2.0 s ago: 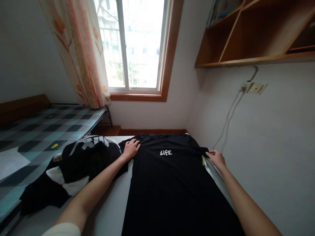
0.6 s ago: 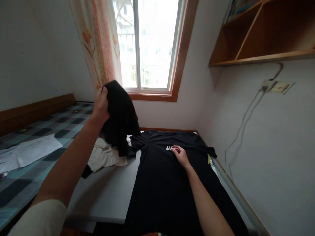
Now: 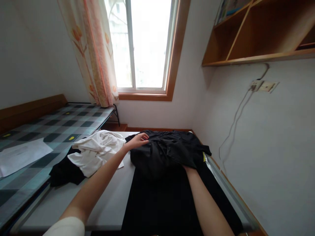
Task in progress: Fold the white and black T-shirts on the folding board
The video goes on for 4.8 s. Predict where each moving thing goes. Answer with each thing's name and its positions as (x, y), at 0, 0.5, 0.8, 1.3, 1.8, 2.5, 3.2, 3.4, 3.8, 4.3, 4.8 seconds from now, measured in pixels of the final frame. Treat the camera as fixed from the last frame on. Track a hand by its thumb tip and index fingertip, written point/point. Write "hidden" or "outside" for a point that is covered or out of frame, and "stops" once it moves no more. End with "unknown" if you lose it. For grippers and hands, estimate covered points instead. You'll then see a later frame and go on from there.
black Nike T-shirt: (165, 154) (156, 161) (157, 162) (155, 164) (154, 160) (152, 168) (162, 158) (161, 158) (157, 157) (172, 156) (165, 160)
left hand: (149, 141)/(148, 139) (160, 143)/(160, 144) (154, 146)/(159, 141) (147, 148)/(145, 144) (137, 137)/(138, 137) (149, 149)/(152, 147) (145, 151)/(145, 142) unknown

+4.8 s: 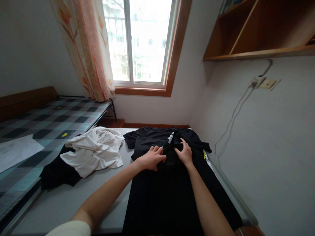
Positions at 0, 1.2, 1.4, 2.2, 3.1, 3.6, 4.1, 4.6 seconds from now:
black Nike T-shirt: (165, 157) (164, 157) (162, 151) (157, 152) (155, 156) (163, 178) (170, 191) (173, 195)
left hand: (158, 170)/(163, 163) (161, 157)/(165, 157) (153, 137)/(155, 141) (145, 142)/(149, 139) (156, 134)/(158, 135) (185, 192)/(184, 193) (174, 166)/(197, 170) (177, 178)/(183, 180)
right hand: (176, 147)/(180, 139) (193, 142)/(190, 140) (194, 142)/(191, 140) (178, 146)/(176, 143) (169, 145)/(168, 157) (184, 149)/(182, 145) (188, 217)/(174, 198) outside/(188, 215)

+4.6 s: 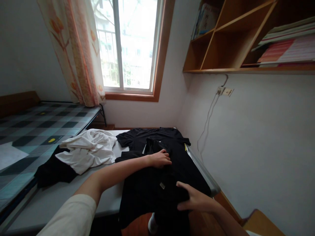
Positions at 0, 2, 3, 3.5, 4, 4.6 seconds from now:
black Nike T-shirt: (160, 178) (159, 163) (157, 145) (156, 156) stops
left hand: (164, 166)/(169, 167) (129, 120)/(129, 120) (143, 111)/(142, 114) (138, 128)/(133, 130) (126, 132)/(124, 131) (133, 133)/(133, 131)
right hand: (178, 209)/(171, 190) (177, 120)/(177, 120) (185, 111)/(186, 114) (165, 130)/(166, 128) (166, 130)/(166, 128) (174, 128)/(172, 126)

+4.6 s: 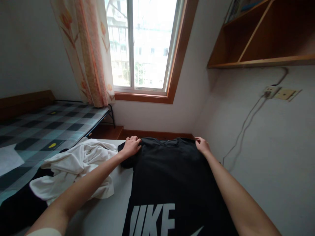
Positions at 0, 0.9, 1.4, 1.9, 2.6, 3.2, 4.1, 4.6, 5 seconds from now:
black Nike T-shirt: (172, 187) (170, 184) (172, 185) (174, 187) (173, 191) (177, 227) hidden hidden hidden
left hand: (141, 146)/(141, 143) (147, 153)/(148, 149) (147, 153)/(148, 149) (147, 153)/(148, 149) (147, 152)/(148, 149) (141, 155)/(143, 155) (138, 193)/(135, 191) outside/(137, 214) outside/(124, 217)
right hand: (195, 142)/(193, 139) (194, 137)/(198, 139) (211, 140)/(213, 139) (210, 148)/(211, 152) (219, 150)/(227, 146) (191, 173)/(189, 163) (242, 228)/(246, 234) outside outside

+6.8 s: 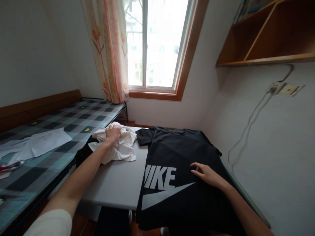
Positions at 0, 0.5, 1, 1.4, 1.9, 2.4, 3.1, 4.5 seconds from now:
white T-shirt: (117, 142) (123, 117) (172, 157) (175, 159) (175, 159) (169, 158) (168, 158) (167, 161)
left hand: (118, 131)/(120, 131) (119, 82)/(120, 80) (172, 134)/(172, 129) (170, 162)/(172, 151) (160, 135)/(158, 140) (138, 141)/(138, 138) (141, 134)/(139, 133) (152, 152)/(153, 153)
right hand: (191, 171)/(190, 168) (186, 161)/(184, 158) (199, 146)/(196, 142) (212, 156)/(204, 151) (220, 159)/(206, 155) (223, 154)/(224, 153) (165, 146)/(162, 145) (166, 146)/(164, 139)

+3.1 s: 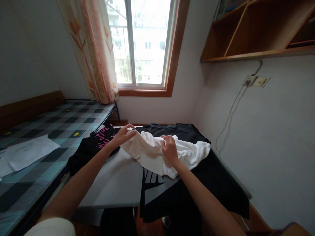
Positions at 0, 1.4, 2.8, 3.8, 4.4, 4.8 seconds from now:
white T-shirt: (165, 152) (165, 155) (167, 142) (169, 150) (165, 152) (164, 148)
left hand: (137, 132)/(135, 132) (149, 149)/(150, 149) (116, 126)/(116, 129) (156, 152)/(150, 142) (149, 136)/(149, 138) (141, 133)/(141, 134)
right hand: (161, 142)/(158, 141) (162, 141)/(159, 135) (206, 121)/(205, 125) (179, 129)/(181, 130) (170, 142)/(171, 143) (184, 126)/(182, 128)

